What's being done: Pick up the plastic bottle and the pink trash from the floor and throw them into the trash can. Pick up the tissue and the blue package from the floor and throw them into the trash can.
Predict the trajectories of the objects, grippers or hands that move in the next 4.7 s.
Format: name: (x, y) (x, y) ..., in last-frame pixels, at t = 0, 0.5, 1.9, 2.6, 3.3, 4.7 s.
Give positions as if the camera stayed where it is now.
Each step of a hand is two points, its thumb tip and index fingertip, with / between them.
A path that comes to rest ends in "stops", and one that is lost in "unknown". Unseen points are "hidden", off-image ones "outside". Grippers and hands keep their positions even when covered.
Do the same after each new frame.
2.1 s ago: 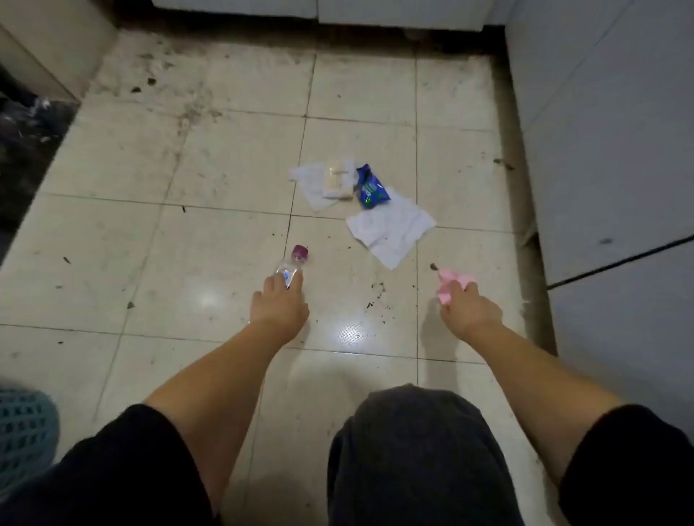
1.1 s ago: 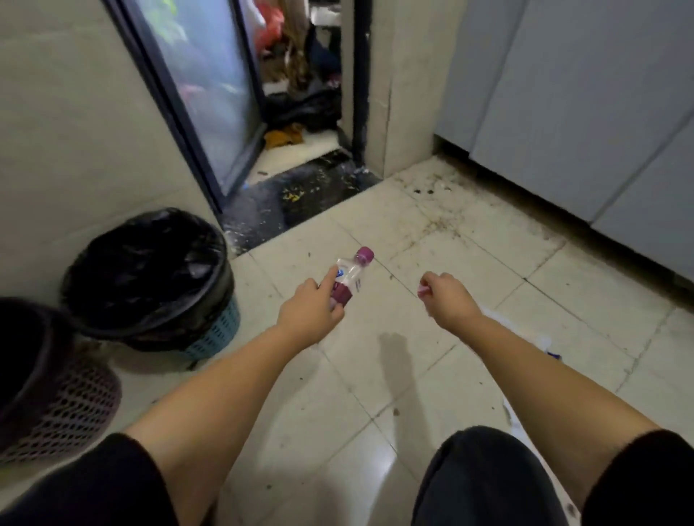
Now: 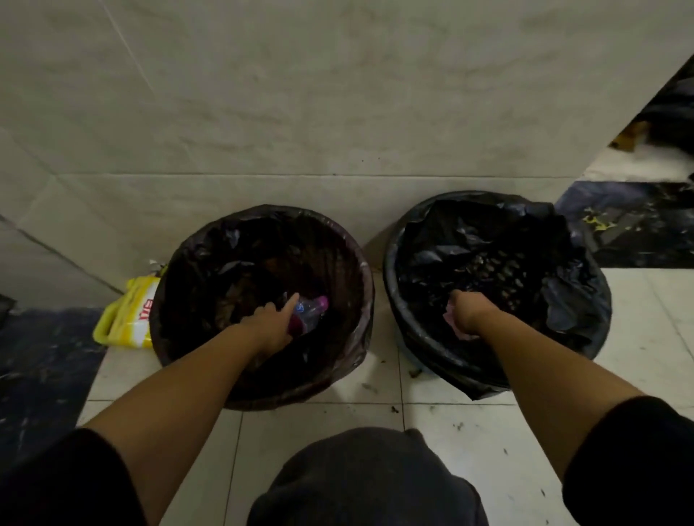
clear plastic bottle with purple cap: (297, 321) (282, 336) stops
left hand: (291, 333)/(295, 289) (336, 251)/(328, 215) outside outside (619, 279)/(616, 290) outside
right hand: (450, 310)/(453, 305) (505, 255)/(511, 244) outside outside outside outside

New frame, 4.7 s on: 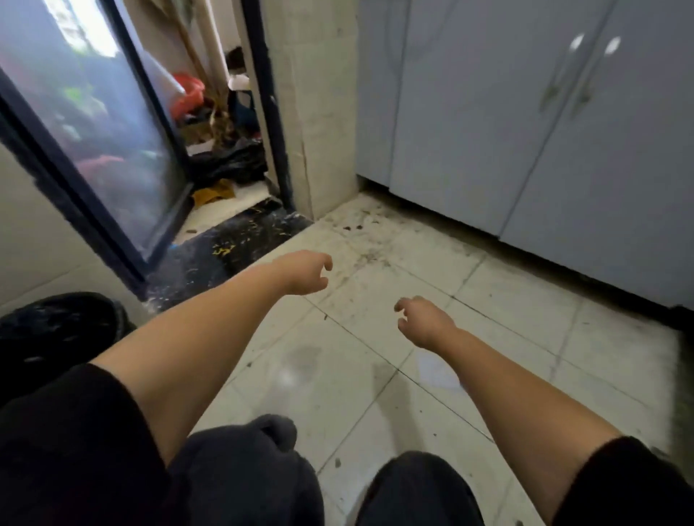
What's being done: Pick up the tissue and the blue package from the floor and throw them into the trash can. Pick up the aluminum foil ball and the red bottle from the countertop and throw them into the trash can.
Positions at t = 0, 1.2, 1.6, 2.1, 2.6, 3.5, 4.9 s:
thin white tissue: (437, 371) (442, 361) (328, 329) (12, 342) (65, 416) hidden hidden
blue snack package: hidden (472, 375) (361, 320) (85, 317) (95, 387) (106, 368) (106, 368)
left hand: (326, 278)/(330, 266) (418, 361)/(421, 363) (307, 332)/(312, 335) (9, 375)/(8, 374) (68, 412)/(74, 409) outside unknown
right hand: (401, 316)/(396, 306) (483, 384)/(483, 384) (373, 327)/(375, 328) (89, 322)/(101, 316) (92, 392)/(104, 374) outside unknown

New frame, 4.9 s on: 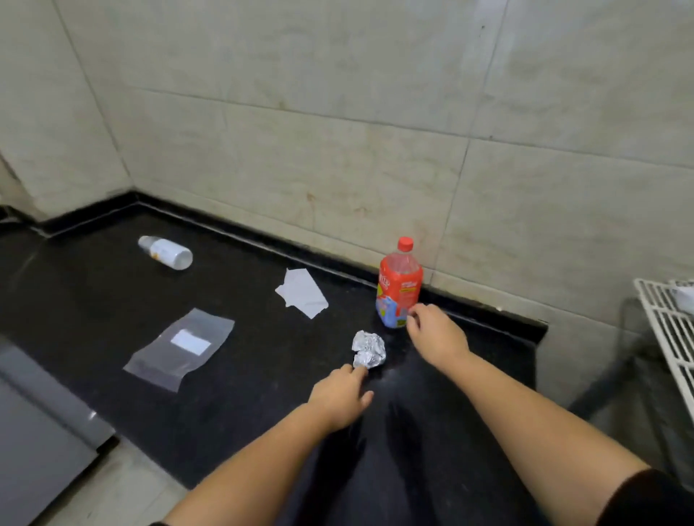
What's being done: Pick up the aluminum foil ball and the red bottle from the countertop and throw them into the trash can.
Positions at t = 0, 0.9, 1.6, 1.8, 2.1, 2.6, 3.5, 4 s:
aluminum foil ball: (369, 349) (317, 374) hidden hidden hidden hidden hidden hidden
red drink bottle: (398, 286) (348, 302) outside hidden hidden hidden hidden hidden
left hand: (370, 391)/(361, 372) (317, 383)/(317, 367) unknown
right hand: (409, 316)/(410, 315) (363, 270)/(371, 264) outside unknown

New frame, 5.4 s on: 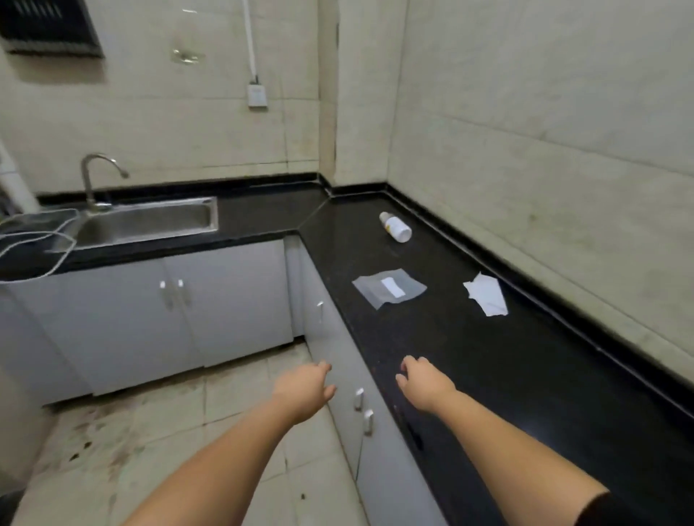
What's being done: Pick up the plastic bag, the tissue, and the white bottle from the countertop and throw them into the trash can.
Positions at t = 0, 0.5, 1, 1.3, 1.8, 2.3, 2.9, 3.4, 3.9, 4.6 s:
clear plastic zip bag: (389, 287) (389, 287) (396, 278) (384, 280) (356, 237) (340, 232) (338, 229) (266, 262) (8, 480) hidden
folded white tissue: (487, 294) (487, 294) (483, 286) (458, 287) (389, 232) (382, 236) (390, 215) (323, 246) (152, 385) outside
white-labelled bottle: (396, 227) (396, 227) (396, 227) (396, 227) (396, 227) (400, 243) (388, 214) (311, 235) (119, 375) outside
left hand: (336, 383)/(328, 366) (398, 310)/(403, 292) (396, 289)/(408, 287) (382, 281)/(387, 286) (357, 230)/(359, 237) (341, 243)/(338, 240) (340, 229)/(341, 231) (266, 256)/(265, 263) outside unknown
right hand: (398, 373)/(406, 371) (466, 309)/(472, 307) (478, 302)/(481, 300) (466, 297)/(461, 299) (398, 216)/(401, 218) (380, 218)/(389, 216) (388, 192)/(402, 191) (321, 221)/(335, 223) (125, 355)/(151, 338) outside

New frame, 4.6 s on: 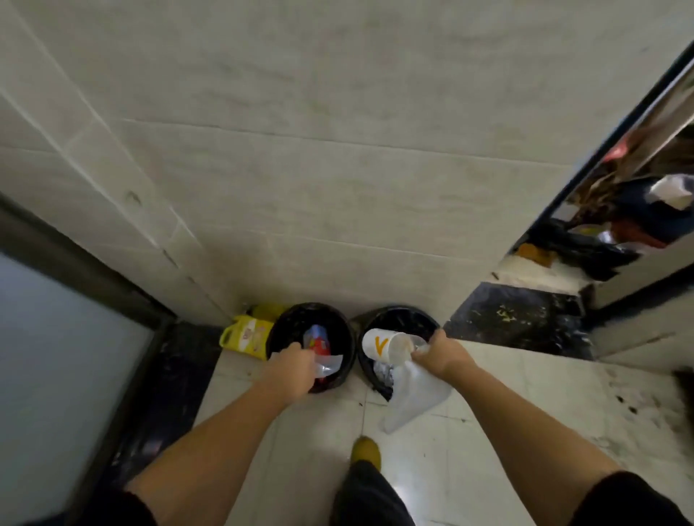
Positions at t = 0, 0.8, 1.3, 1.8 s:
clear plastic zip bag: (322, 365) (285, 360) (377, 332) (381, 355)
folded white tissue: (413, 395) (314, 382) (402, 342) (404, 365)
white-labelled bottle: (389, 346) (330, 347) stops
left hand: (309, 362)/(306, 363) (280, 358)/(276, 366) (368, 341)/(370, 344) (390, 373)/(387, 366)
right hand: (411, 346)/(437, 331) (322, 358)/(339, 358) (410, 344)/(406, 345) (399, 378)/(401, 379)

